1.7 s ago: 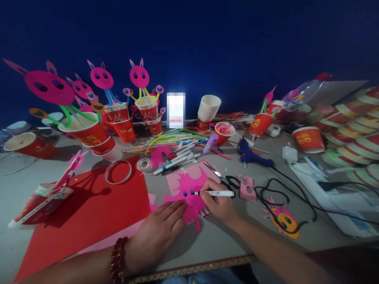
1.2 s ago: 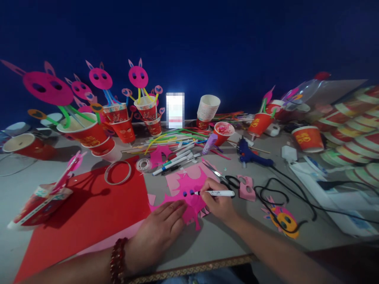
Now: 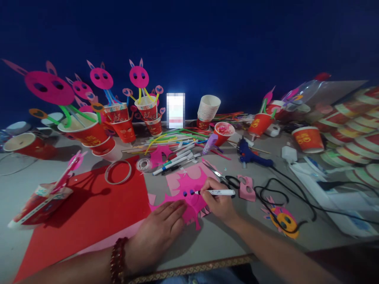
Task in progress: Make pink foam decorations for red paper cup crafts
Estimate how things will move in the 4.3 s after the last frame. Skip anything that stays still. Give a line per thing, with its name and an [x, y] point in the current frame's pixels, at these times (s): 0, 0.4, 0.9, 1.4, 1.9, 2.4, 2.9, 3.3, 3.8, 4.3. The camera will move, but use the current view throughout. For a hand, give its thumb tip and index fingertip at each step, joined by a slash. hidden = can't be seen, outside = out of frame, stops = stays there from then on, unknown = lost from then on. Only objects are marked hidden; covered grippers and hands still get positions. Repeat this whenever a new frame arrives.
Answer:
white acrylic marker with black tip: [216, 192] [216, 192] [218, 191] [228, 192] [252, 233] [253, 257] outside outside outside outside
left hand: [181, 228]/[188, 219] [180, 227]/[188, 220] [182, 226]/[187, 218] [183, 220]/[188, 214] [203, 237]/[201, 228] [226, 275]/[214, 257] outside unknown
right hand: [203, 190]/[206, 197] [203, 190]/[206, 198] [206, 188]/[207, 195] [216, 185]/[215, 184] [228, 228]/[238, 241] [228, 254]/[236, 269] outside outside outside outside

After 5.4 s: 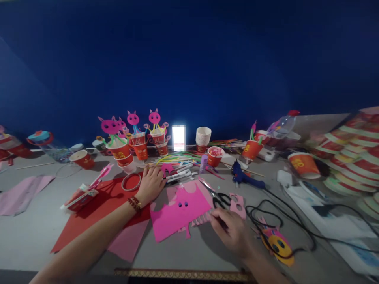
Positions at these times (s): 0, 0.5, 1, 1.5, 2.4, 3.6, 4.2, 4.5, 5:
white acrylic marker with black tip: [176, 170] hidden hidden hidden hidden [169, 173] stops
white marker with red ends: hidden hidden hidden hidden [206, 249] [198, 206] stops
left hand: [167, 178]/[165, 175] [174, 179]/[172, 179] [173, 172]/[170, 173] [179, 169]/[178, 163] [184, 253]/[179, 256] [175, 231]/[179, 226] stops
right hand: [212, 215]/[212, 222] [213, 216]/[212, 223] [210, 215]/[211, 223] [209, 214]/[212, 223] [185, 238]/[195, 257] [187, 203]/[191, 209] stops

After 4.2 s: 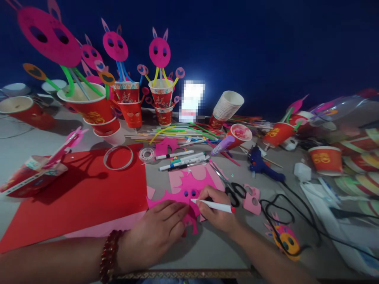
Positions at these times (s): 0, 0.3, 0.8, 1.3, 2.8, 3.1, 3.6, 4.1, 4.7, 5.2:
white marker with red ends: [213, 206] [214, 205] [215, 206] [215, 205] [218, 204] [225, 205] [214, 209] [212, 209] stops
right hand: [199, 199]/[202, 206] [198, 200]/[202, 206] [201, 200]/[204, 207] [202, 199]/[204, 206] [206, 198]/[208, 205] [209, 197]/[212, 205] [199, 202]/[201, 209] [197, 202]/[199, 209] stops

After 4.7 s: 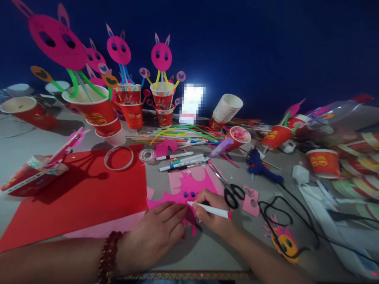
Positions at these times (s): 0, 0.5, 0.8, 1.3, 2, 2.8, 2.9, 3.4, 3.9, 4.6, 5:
white marker with red ends: [210, 209] [210, 209] [213, 208] [211, 209] [257, 214] hidden hidden hidden outside [203, 174] [205, 175]
left hand: [182, 233]/[184, 225] [181, 232]/[185, 225] [181, 233]/[185, 225] [181, 233]/[186, 224] [180, 226]/[188, 224] outside outside outside [221, 241]/[214, 246] [187, 200]/[186, 184] [187, 212]/[191, 192]
right hand: [195, 204]/[198, 210] [194, 204]/[198, 210] [198, 200]/[201, 207] [196, 204]/[199, 210] [227, 194]/[228, 193] outside outside outside [266, 240]/[235, 250] [217, 214]/[212, 213] [201, 209]/[196, 195]

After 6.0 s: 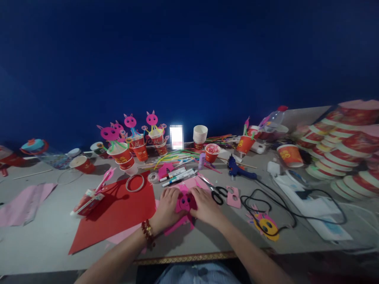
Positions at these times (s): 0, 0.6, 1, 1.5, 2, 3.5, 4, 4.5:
magenta foam face cutout with eyes: [184, 203] [186, 203] [168, 179] [166, 176] stops
magenta foam sheet with scalloped cut edge: [179, 218] [179, 218] [179, 212] [178, 211] [177, 212] [172, 201] [134, 214] [128, 216]
left hand: [185, 208]/[184, 197] [180, 192]/[183, 189] [166, 171]/[166, 169] [166, 169]/[166, 164] [165, 170]/[164, 167] [142, 210]/[152, 199] [117, 237]/[126, 224] [175, 228]/[184, 212]
right hand: [192, 208]/[188, 196] [195, 208]/[187, 194] [195, 205]/[190, 191] [195, 205]/[190, 190] [196, 205]/[190, 191] [216, 206]/[213, 199] [215, 204]/[210, 200] [192, 218]/[189, 210]

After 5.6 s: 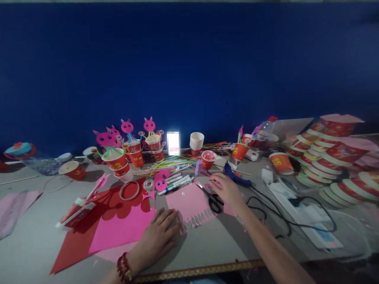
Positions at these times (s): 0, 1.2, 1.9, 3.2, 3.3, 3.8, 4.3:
slim white pen with black grip: hidden [184, 198] hidden [197, 231] [197, 233] [198, 237] [216, 251]
left hand: [172, 243]/[183, 226] [166, 219]/[170, 205] [160, 229]/[159, 239] [174, 229]/[180, 220] [174, 229]/[180, 220] [176, 230]/[181, 220] [178, 234]/[182, 225]
right hand: [212, 181]/[209, 182] [188, 197]/[188, 198] unknown

